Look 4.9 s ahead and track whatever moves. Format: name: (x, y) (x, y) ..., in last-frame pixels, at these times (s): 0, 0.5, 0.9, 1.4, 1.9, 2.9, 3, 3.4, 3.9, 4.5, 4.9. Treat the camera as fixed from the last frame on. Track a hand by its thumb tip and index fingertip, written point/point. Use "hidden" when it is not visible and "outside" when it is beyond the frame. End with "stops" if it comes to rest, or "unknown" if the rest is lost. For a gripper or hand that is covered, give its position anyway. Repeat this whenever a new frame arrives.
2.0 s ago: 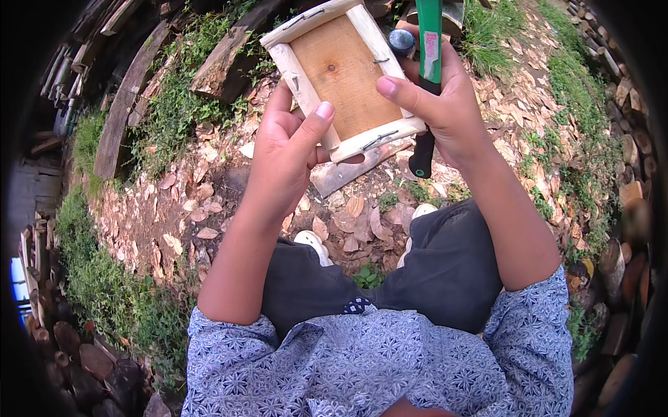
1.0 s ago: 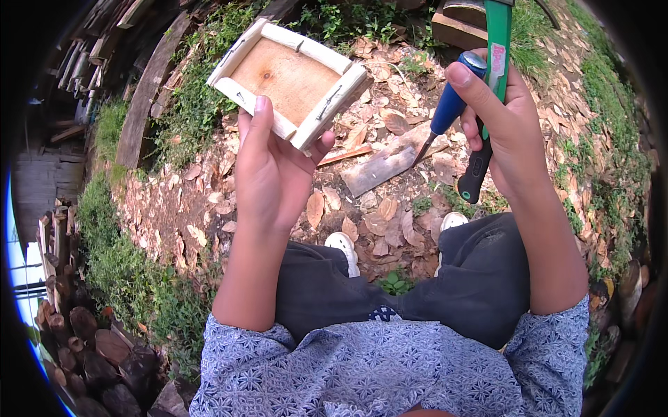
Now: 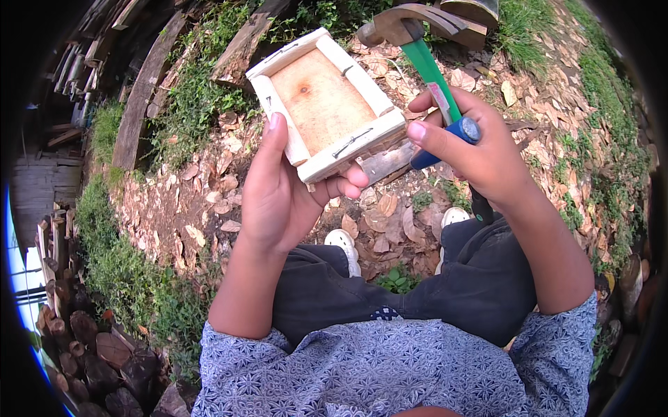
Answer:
small wooden frame tray: (325, 104) (326, 106) (347, 116) (367, 113) (360, 116) (381, 126) (379, 122) (349, 116) (345, 174) (356, 171) (348, 171)
green-handled claw hammer: (438, 96) (436, 98) (444, 113) (451, 115) (446, 112) (447, 115) (453, 113) (481, 139) (501, 165) (501, 161) (486, 113)
blue-handled chisel: (430, 154) (428, 159) (436, 174) (443, 167) (438, 165) (440, 171) (440, 164) (439, 131) (453, 129) (460, 134) (448, 130)
left hand: (266, 117)/(333, 107) (270, 115)/(333, 108) (280, 122)/(347, 117) (296, 122)/(346, 112) (290, 124)/(344, 118) (329, 137)/(351, 129) (341, 137)/(344, 120) (337, 118)/(325, 112) (341, 177)/(338, 179) (349, 179)/(328, 191) (369, 185)/(360, 175)
right hand: (409, 130)/(416, 117) (409, 135)/(414, 123) (418, 147)/(423, 137) (427, 143)/(429, 133) (419, 139)/(421, 125) (425, 138)/(428, 140) (429, 134)/(433, 134) (445, 110)/(443, 97) (464, 113)/(463, 112) (467, 120)/(465, 114) (454, 116)/(457, 106)

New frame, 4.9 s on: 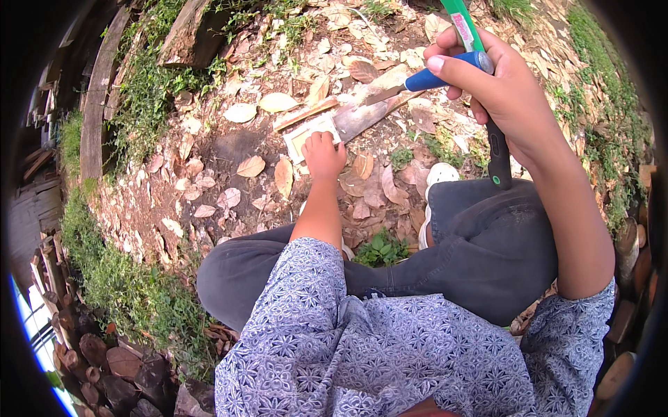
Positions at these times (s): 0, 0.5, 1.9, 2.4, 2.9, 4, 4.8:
small wooden frame tray: (310, 138) (310, 138) (379, 168) stops
green-handled claw hammer: (478, 57) (465, 56) (471, 50) (461, 54) (457, 49) (468, 49) (466, 50)
flat wooden plank: (367, 106) (367, 106) (365, 108) (360, 100) (350, 99) (359, 114) (362, 115)
left hand: (341, 146)/(330, 136) (335, 150)/(331, 139) (344, 150)/(324, 124) (339, 138)/(332, 128) (352, 149)/(318, 120) (306, 131)/(303, 122) (347, 157)/(315, 121)
right hand: (433, 61)/(436, 48) (423, 64)/(432, 51) (437, 58)/(445, 51) (418, 60)/(425, 48) (424, 66)/(433, 54) (436, 63)/(443, 55) (432, 62)/(441, 55)

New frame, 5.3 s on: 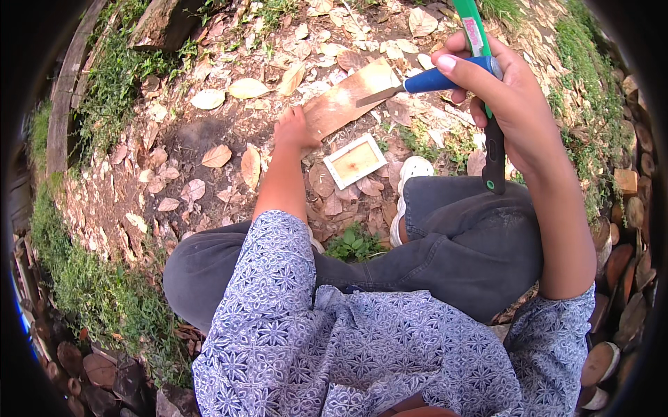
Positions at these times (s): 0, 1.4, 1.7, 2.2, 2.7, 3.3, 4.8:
small wooden frame tray: (355, 161) (315, 125) (297, 122) (330, 127) stops
green-handled claw hammer: (480, 52) (504, 99) (501, 92) (449, 54) (420, 43) (447, 56) (323, 73)
blue-handled chisel: (426, 81) (455, 80) (453, 82) (405, 40) (301, 84) (308, 89) (294, 102)
flat wooden plank: (342, 103) (376, 103) stops
left hand: (319, 145)/(297, 112) (331, 144)/(326, 100) (306, 140)/(288, 103) (384, 77)/(383, 38) (314, 89)/(312, 80) (317, 96)/(317, 87) (309, 107)/(305, 101)
right hand: (439, 59)/(442, 50) (473, 63)/(467, 54) (466, 63)/(458, 59) (410, 46)/(408, 37) (377, 47)/(389, 45) (430, 48)/(419, 54) (346, 98)/(340, 89)

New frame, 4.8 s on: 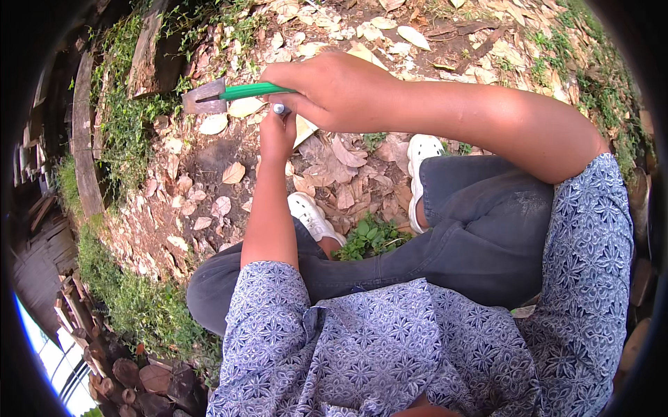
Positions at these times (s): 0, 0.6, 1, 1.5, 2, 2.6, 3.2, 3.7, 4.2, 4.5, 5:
green-handled claw hammer: (266, 89) (291, 92) (271, 104) (322, 105) (273, 106) (308, 83) (228, 109) (299, 105) (299, 104) (298, 105) (277, 110)
blue-handled chisel: (281, 111) (284, 114) (288, 114) (292, 113) (289, 114) (286, 115) hidden hidden (294, 110) stops
left hand: (296, 111)/(291, 106) (297, 112)/(293, 104) (295, 117)/(289, 110) (297, 110)/(295, 104) (296, 117)/(292, 111) (299, 102)/(291, 113) stops
right hand: (294, 104)/(289, 95) (306, 103)/(309, 94) (289, 114)/(284, 105) (319, 111)/(312, 105) (297, 115)/(291, 108) (313, 93)/(307, 83) (251, 123)/(250, 112) (300, 118)/(298, 109) (294, 119)/(297, 109) (294, 124)/(293, 114) (283, 119)/(283, 112)

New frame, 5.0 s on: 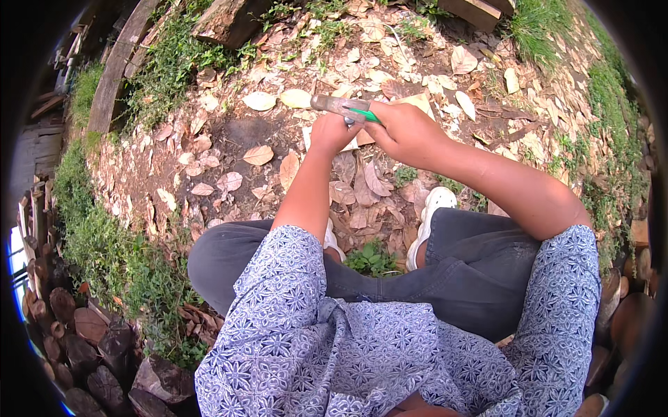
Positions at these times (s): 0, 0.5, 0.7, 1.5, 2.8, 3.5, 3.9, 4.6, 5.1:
small wooden frame tray: (324, 139) (324, 139) (324, 139) (324, 139) (366, 98) stops
green-handled claw hammer: (365, 115) (390, 117) (432, 89) (471, 97) (460, 118) (432, 127) (398, 131) (406, 121) (409, 122)
blue-handled chisel: (350, 122) (353, 116) (346, 117) (334, 118) (362, 104) (375, 111) (380, 113) (386, 111) (389, 111)
left hand: (364, 119)/(351, 119) (365, 116)/(351, 120) (360, 111)/(348, 116) (351, 116)/(352, 124) (379, 111)/(373, 107) (386, 121)/(373, 107) (388, 122)/(375, 109) (386, 123)/(374, 104) (390, 124)/(378, 109)
right hand: (369, 125)/(368, 119) (389, 120)/(394, 118) (421, 93)/(428, 99) (467, 105)/(473, 107) (449, 122)/(450, 120) (421, 123)/(422, 114) (397, 125)/(398, 111) (393, 120)/(392, 110) (403, 121)/(402, 119)

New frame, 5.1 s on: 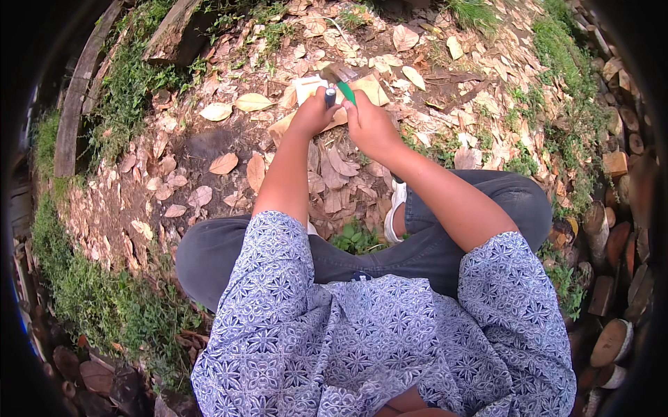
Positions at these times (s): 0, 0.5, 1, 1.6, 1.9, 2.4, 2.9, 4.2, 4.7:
green-handled claw hammer: (350, 97) (346, 71) (354, 93) (352, 84) (360, 61) (353, 80) (351, 58) (354, 100) (365, 109)
blue-handled chisel: (330, 98) (320, 101) (321, 98) (327, 94) (324, 96) (320, 96) (313, 95) (337, 108) (344, 119)
left hand: (334, 110)/(320, 100) (332, 109)/(317, 100) (334, 107)/(319, 96) (334, 102)/(320, 93) (335, 106)/(322, 94) (330, 106)/(321, 94) (324, 103)/(316, 91) (330, 118)/(339, 104) (306, 120)/(310, 115)
right hand: (344, 97)/(343, 97) (338, 79)/(341, 84) (346, 93)/(355, 99) (342, 84)/(348, 90) (344, 71)/(350, 80) (341, 79)/(349, 88) (334, 59)/(338, 70) (332, 110)/(346, 100) (348, 124)/(355, 111)

